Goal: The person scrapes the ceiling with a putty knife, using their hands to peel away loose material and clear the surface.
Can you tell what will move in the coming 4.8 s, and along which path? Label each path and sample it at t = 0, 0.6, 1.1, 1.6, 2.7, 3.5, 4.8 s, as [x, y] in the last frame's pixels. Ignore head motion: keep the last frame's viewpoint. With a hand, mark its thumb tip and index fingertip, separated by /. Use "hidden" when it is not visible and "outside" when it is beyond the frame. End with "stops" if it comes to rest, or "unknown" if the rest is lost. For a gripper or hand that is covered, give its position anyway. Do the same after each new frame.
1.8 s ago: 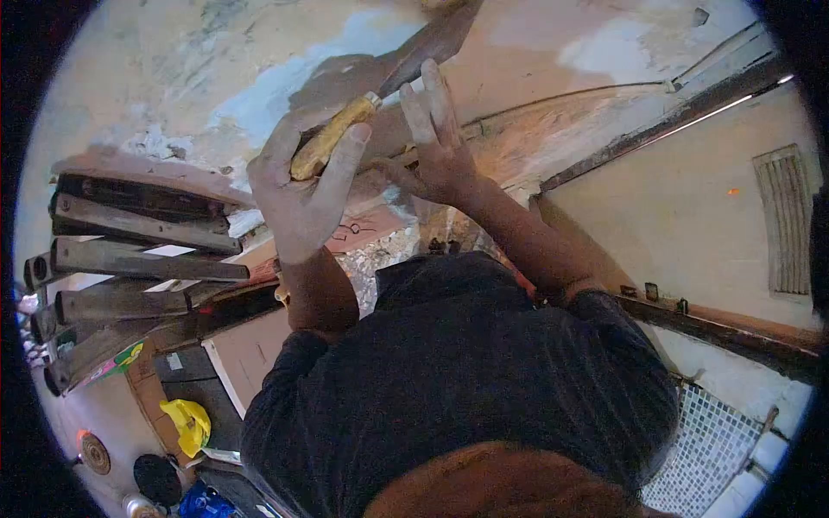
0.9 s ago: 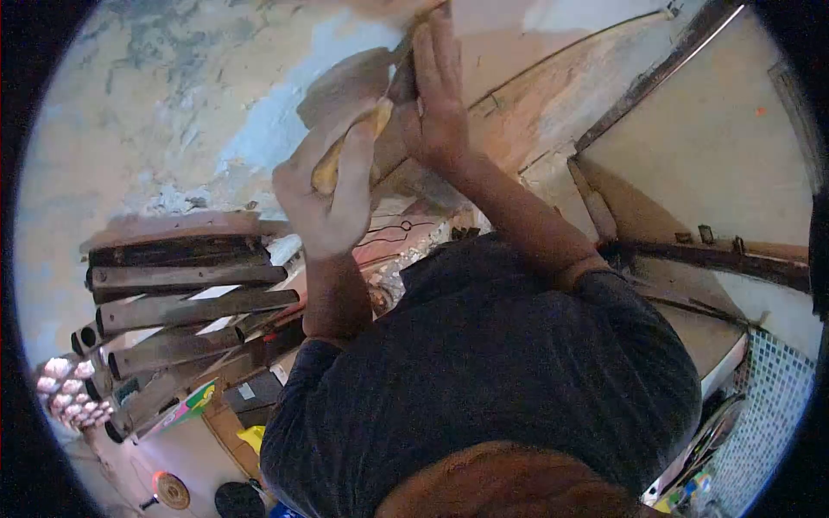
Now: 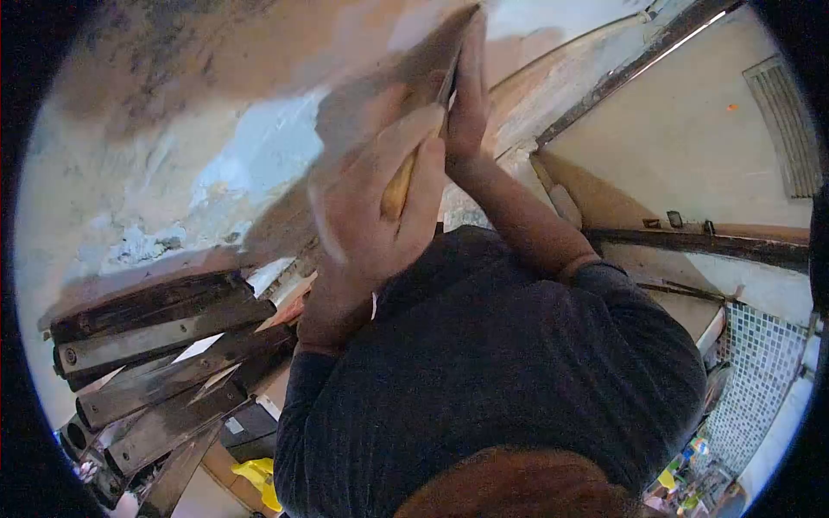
putty knife with wooden handle: [443, 104] [443, 103] [449, 96] [466, 77] [451, 114] [461, 104] [457, 110]
left hand: [429, 148]/[434, 117] [432, 162]/[425, 123] [436, 153]/[438, 121] [456, 140]/[447, 98] [484, 211]/[456, 220] [482, 208]/[458, 215] [492, 235]/[463, 233]
right hand: [439, 85]/[462, 29] [436, 81]/[468, 23] [454, 84]/[477, 20] [461, 74]/[490, 20] [415, 98]/[464, 28] [445, 81]/[480, 23] [439, 73]/[493, 13]

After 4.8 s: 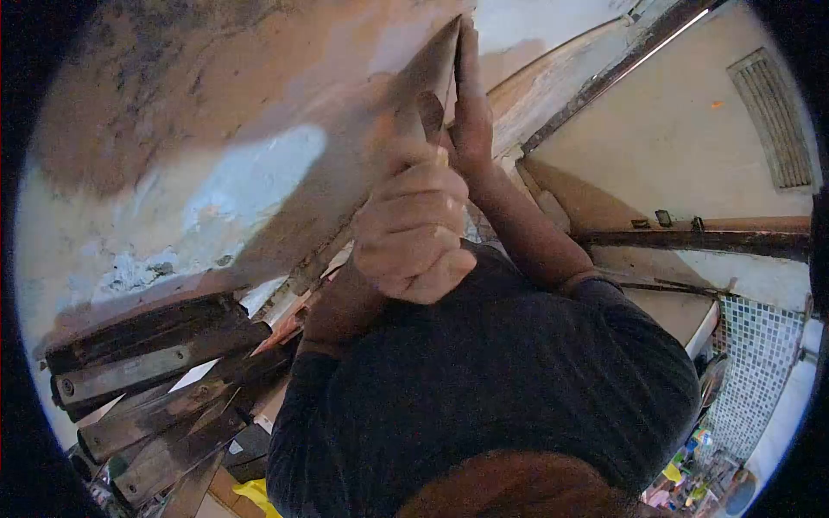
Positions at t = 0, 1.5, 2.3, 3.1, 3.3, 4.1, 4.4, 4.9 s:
putty knife with wooden handle: [443, 127] [449, 115] [451, 118] [458, 111] [431, 136] [426, 138] [438, 117] [435, 119]
left hand: [481, 251]/[453, 249] [482, 257]/[453, 250] [469, 219]/[451, 228] [467, 207]/[448, 214] [451, 232]/[431, 235] [414, 281]/[399, 274] [429, 243]/[412, 239] [444, 236]/[426, 233]
right hand: [424, 89]/[476, 27] [428, 73]/[456, 37] [409, 99]/[466, 29] [415, 90]/[472, 20] [404, 92]/[449, 23] [392, 109]/[457, 21] [418, 71]/[469, 10] [397, 93]/[464, 14]

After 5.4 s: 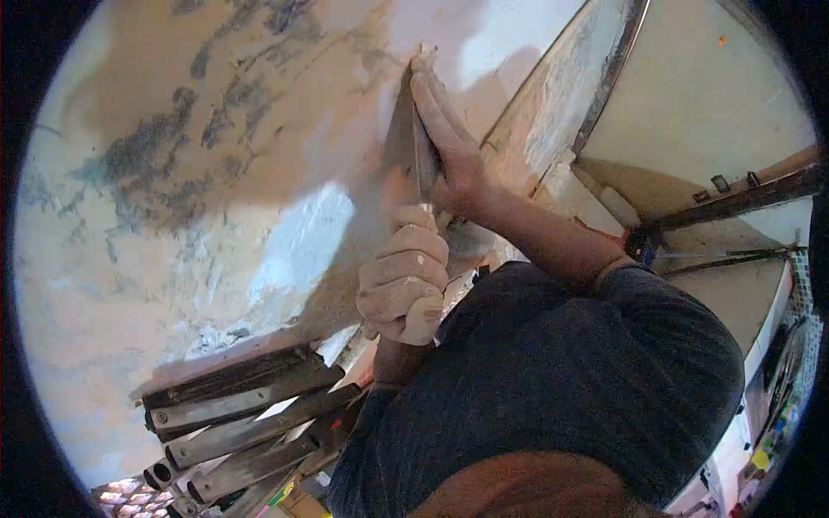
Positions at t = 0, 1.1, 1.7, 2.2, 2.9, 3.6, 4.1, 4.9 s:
putty knife with wooden handle: [425, 188] [430, 172] [456, 154] [416, 203] [463, 180] [485, 175] [488, 148] [488, 137]
left hand: [465, 248]/[452, 252] [439, 269]/[433, 278] [461, 205]/[452, 175] [410, 243]/[396, 223] [435, 242]/[448, 237] [486, 187]/[510, 200] [485, 172]/[508, 187] [489, 166]/[505, 184]
right hand: [395, 165]/[415, 75] [408, 132]/[432, 51] [434, 129]/[453, 61] [406, 195]/[421, 122] [499, 164]/[483, 160] [479, 140]/[469, 124] [490, 158]/[491, 100] [489, 147]/[491, 91]

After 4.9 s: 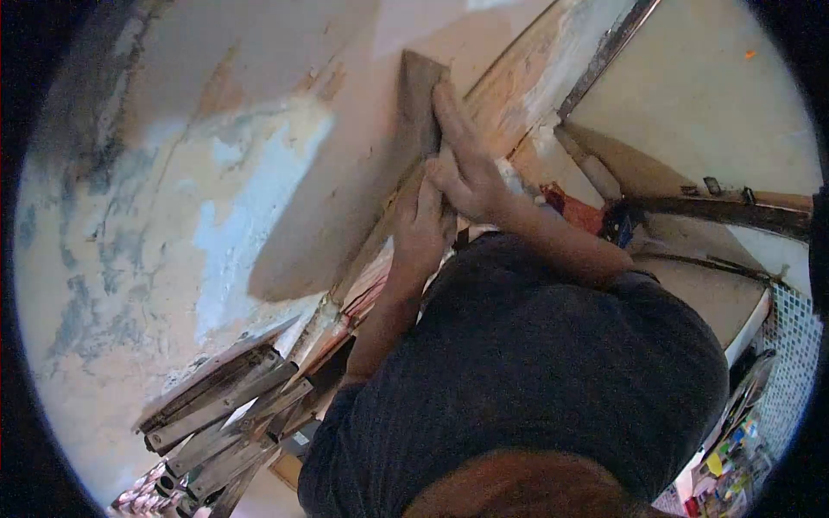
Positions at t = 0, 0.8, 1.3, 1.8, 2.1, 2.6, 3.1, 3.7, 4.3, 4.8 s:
putty knife with wooden handle: [431, 149] [467, 122] [455, 156] [459, 155] [444, 162] [442, 167] [420, 177] [436, 146] [382, 167] [267, 287]
left hand: [431, 181]/[450, 200] [465, 159]/[463, 154] [450, 173]/[469, 186] [450, 188]/[457, 197] [444, 189]/[450, 198] [446, 191]/[450, 207] [420, 194]/[436, 196] [432, 164]/[451, 183] [372, 209]/[348, 171] [264, 371]/[239, 316]
right hand: [429, 164]/[438, 92] [467, 135]/[479, 78] [459, 156]/[474, 89] [455, 169]/[467, 92] [441, 176]/[456, 96] [431, 187]/[445, 97] [414, 190]/[433, 98] [430, 161]/[457, 73] [388, 183]/[386, 92] [275, 265]/[215, 201]

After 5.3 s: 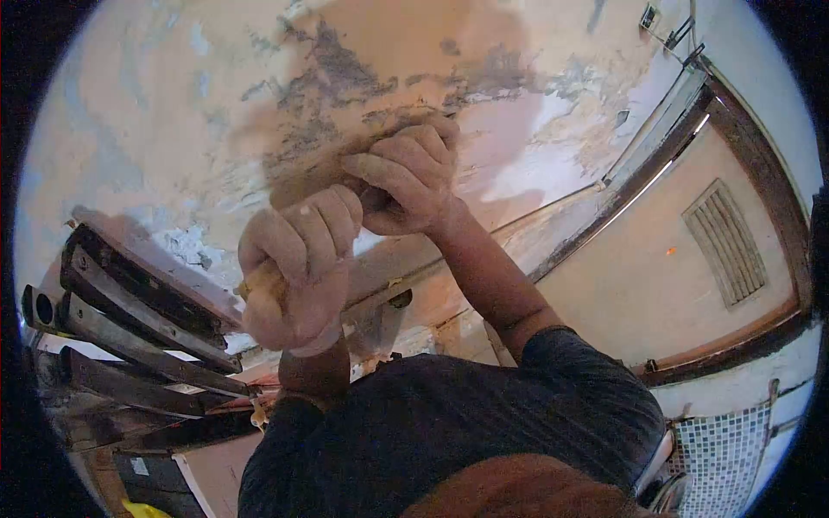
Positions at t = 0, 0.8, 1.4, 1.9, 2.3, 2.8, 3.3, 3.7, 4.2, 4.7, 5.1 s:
putty knife with wooden handle: [368, 201] [389, 216] [383, 220] [387, 226] [400, 214] [395, 215] [406, 209] [434, 241] [422, 253] [397, 258] [405, 247]
left hand: [277, 307]/[300, 286] [316, 335]/[354, 321] [310, 341]/[352, 324] [322, 338]/[354, 325] [332, 337]/[371, 318] [342, 311]/[349, 318] [344, 308]/[375, 297] [414, 298]/[407, 260] [415, 315]/[411, 268] [385, 308]/[375, 266] [395, 305]/[385, 260]
right hand: [347, 200]/[350, 171] [374, 224]/[393, 197] [378, 228]/[393, 198] [387, 216]/[404, 195] [385, 226]/[404, 194] [375, 221]/[405, 196] [379, 210]/[415, 193] [416, 211]/[427, 179] [401, 211]/[455, 162] [389, 233]/[447, 187] [398, 215]/[455, 168]

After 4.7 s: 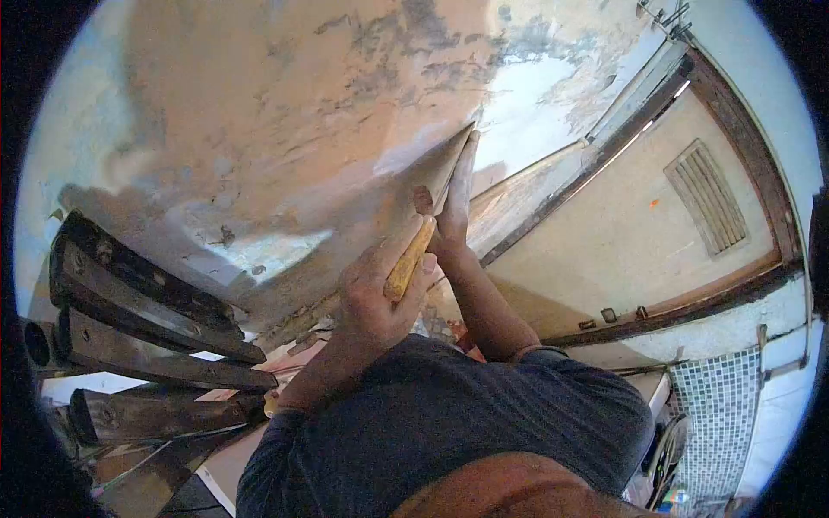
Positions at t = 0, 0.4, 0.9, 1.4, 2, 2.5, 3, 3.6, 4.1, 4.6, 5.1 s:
putty knife with wooden handle: [434, 212] [447, 199] [452, 201] [456, 204] [453, 213] [470, 204] [474, 189] [453, 205] [472, 192] [446, 214] [472, 187]
left hand: [434, 262]/[422, 219] [444, 257]/[434, 212] [454, 247]/[448, 198] [455, 262]/[451, 210] [450, 256]/[447, 218] [468, 244]/[460, 210] [466, 233]/[458, 198] [460, 239]/[450, 201] [465, 239]/[460, 200] [460, 248]/[447, 210] [466, 227]/[459, 190]
right hand: [415, 189]/[470, 143] [436, 169]/[483, 123] [447, 166]/[486, 121] [438, 174]/[479, 134] [446, 178]/[492, 134] [454, 188]/[502, 133] [455, 175]/[506, 130] [443, 182]/[494, 133] [448, 177]/[502, 134] [432, 191]/[484, 139] [451, 175]/[504, 132]

